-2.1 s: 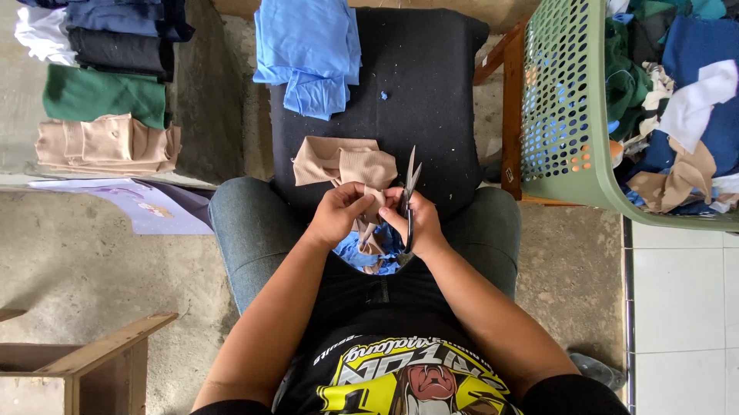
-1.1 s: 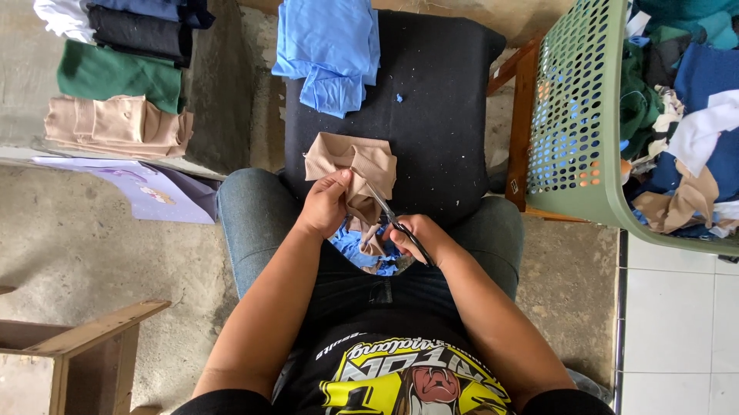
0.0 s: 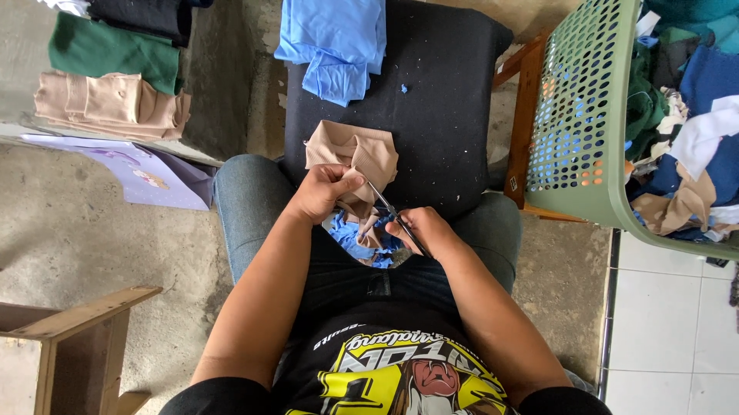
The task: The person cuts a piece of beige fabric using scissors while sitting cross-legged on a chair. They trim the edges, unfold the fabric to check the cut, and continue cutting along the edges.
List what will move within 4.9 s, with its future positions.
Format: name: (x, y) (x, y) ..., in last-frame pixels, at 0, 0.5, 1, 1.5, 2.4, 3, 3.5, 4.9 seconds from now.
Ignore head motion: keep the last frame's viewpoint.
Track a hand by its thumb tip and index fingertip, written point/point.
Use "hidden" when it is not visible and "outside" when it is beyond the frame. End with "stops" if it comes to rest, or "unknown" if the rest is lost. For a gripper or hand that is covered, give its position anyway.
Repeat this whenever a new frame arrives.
right hand: (384, 225)/(402, 241) (383, 225)/(403, 242) (387, 224)/(402, 238) (386, 221)/(399, 225) (400, 213)/(405, 216) (399, 213)/(402, 209) (402, 217)/(401, 211) (389, 219)/(403, 216)

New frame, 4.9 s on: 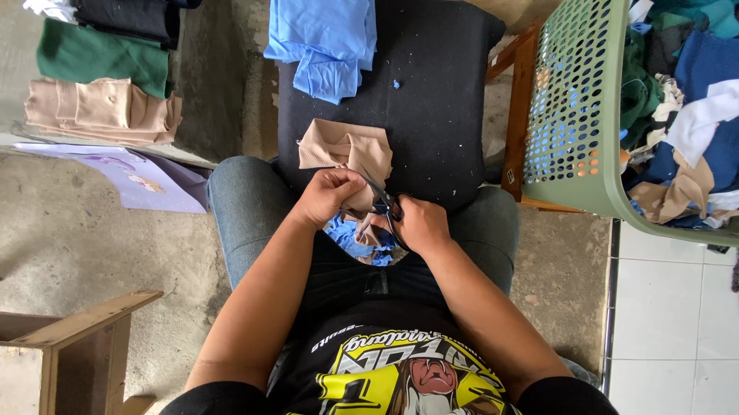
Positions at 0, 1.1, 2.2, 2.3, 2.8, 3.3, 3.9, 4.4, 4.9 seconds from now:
black-handled scissors: (385, 201) (420, 189) (423, 176) (432, 174) (440, 174) (440, 176) (407, 185) (411, 179) (423, 178)
piece of beige fabric: (350, 159) (355, 158) (358, 155) (360, 156) (367, 163) (366, 170) (351, 168) (348, 169) (354, 175)
left hand: (359, 181)/(360, 184) (367, 186)/(360, 174) (400, 242)/(405, 214) (396, 209)/(393, 197) (352, 154)/(357, 154) (356, 161)/(360, 158) (329, 156)/(334, 161) (306, 144)/(315, 138) (350, 169)/(349, 168)
right hand: (384, 216)/(398, 212) (398, 192)/(411, 199) (393, 194)/(393, 180) (392, 192)/(396, 172) (400, 197)/(404, 170) (401, 198)/(410, 167) (384, 207)/(387, 177) (379, 197)/(387, 185) (388, 190)/(395, 186)

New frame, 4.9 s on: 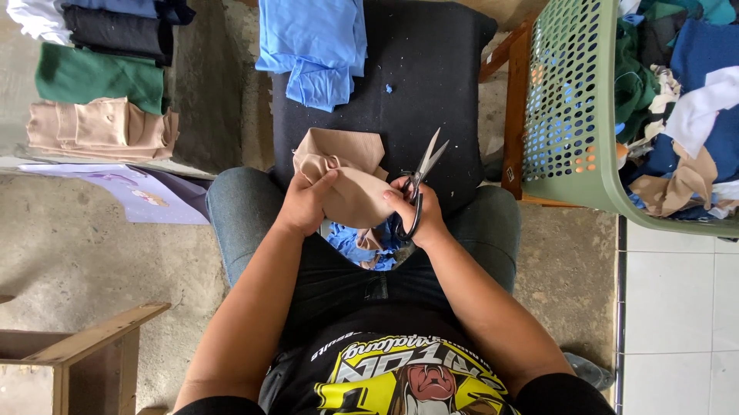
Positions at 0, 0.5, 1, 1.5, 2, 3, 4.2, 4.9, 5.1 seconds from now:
black-handled scissors: (416, 181) (410, 183) (406, 188) (402, 198) (389, 236) (391, 239) (390, 235) stops
left hand: (342, 175)/(341, 174) (381, 209)/(365, 188) (358, 190)/(356, 187) (359, 209)/(356, 196) (358, 218)/(359, 178) (354, 217)/(354, 184) (352, 215)/(353, 185) (347, 206)/(346, 173) (348, 204)/(346, 169)
right hand: (381, 194)/(388, 190) (378, 197)/(382, 191) (373, 205)/(379, 201) (370, 218)/(375, 220) (384, 263)/(390, 259) (382, 257)/(405, 261) (382, 253)/(411, 259) (379, 258)/(403, 255) (375, 256)/(405, 250)

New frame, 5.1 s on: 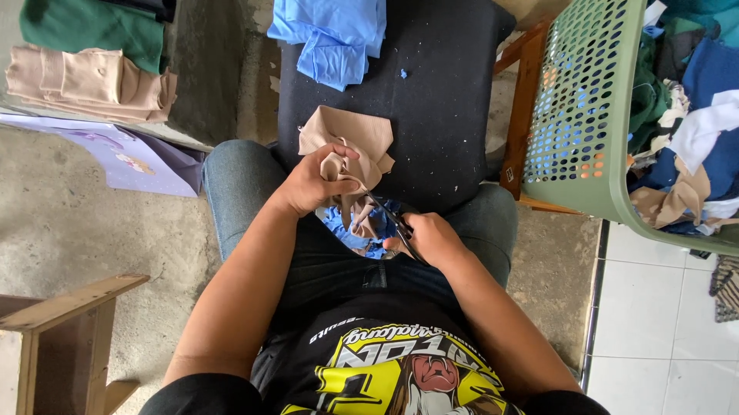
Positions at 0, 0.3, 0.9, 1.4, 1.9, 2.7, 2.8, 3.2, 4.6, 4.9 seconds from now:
right hand: (380, 244)/(408, 241) (388, 233)/(408, 233) (397, 227)/(411, 233) (405, 227)/(414, 234) (383, 242)/(412, 242) (382, 236)/(412, 243) (382, 236)/(413, 243) (386, 233)/(414, 240) (379, 237)/(411, 246) (377, 234)/(410, 245)

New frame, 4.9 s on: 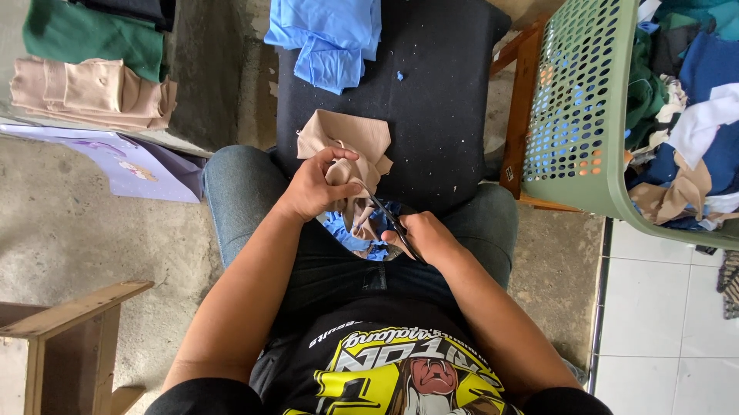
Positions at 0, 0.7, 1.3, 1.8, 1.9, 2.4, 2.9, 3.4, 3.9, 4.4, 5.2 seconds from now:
black-handled scissors: (393, 220) (392, 219) (393, 219) (394, 223) (394, 223) (393, 219) (391, 216) (394, 215) (416, 189) (400, 185) (409, 178)
left hand: (360, 191)/(358, 154) (358, 194)/(356, 157) (358, 192)/(355, 157) (353, 189)/(356, 152) (354, 191)/(357, 153) (353, 196)/(354, 157) (354, 197)/(358, 156) (353, 194)/(355, 152) (372, 205)/(383, 165) (352, 200)/(340, 196) (367, 189)/(353, 182)
right hand: (375, 236)/(409, 246) (375, 237)/(409, 248) (379, 233)/(412, 247) (380, 243)/(413, 246) (380, 243)/(413, 246) (381, 239)/(413, 246) (379, 235)/(412, 242) (391, 231)/(415, 236) (383, 207)/(385, 186) (385, 207)/(379, 195) (382, 202)/(381, 189)

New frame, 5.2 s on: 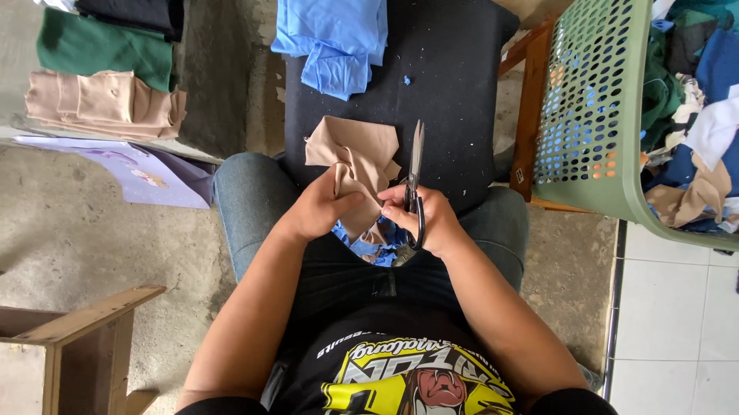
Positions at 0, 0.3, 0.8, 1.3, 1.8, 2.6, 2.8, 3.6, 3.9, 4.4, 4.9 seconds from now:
black-handled scissors: (412, 187) (413, 186) (412, 205) (405, 239) (405, 239) (397, 236) stops
left hand: (370, 198)/(355, 190) (381, 217)/(360, 187) (374, 210)/(354, 184) (370, 204)/(348, 173) (371, 204)/(349, 175) (373, 209)/(350, 176) (372, 207)/(349, 177) (373, 209)/(347, 180) (373, 209)/(347, 181) (368, 196)/(357, 170) (368, 195)/(356, 161)
right hand: (385, 211)/(383, 198) (385, 209)/(384, 195) (406, 213)/(396, 231) (403, 256)/(418, 277) (401, 253)/(419, 276) (383, 247)/(410, 266) (378, 247)/(411, 264) (377, 245)/(412, 263) (378, 244)/(412, 264) (378, 246)/(413, 263) (375, 250)/(408, 261)

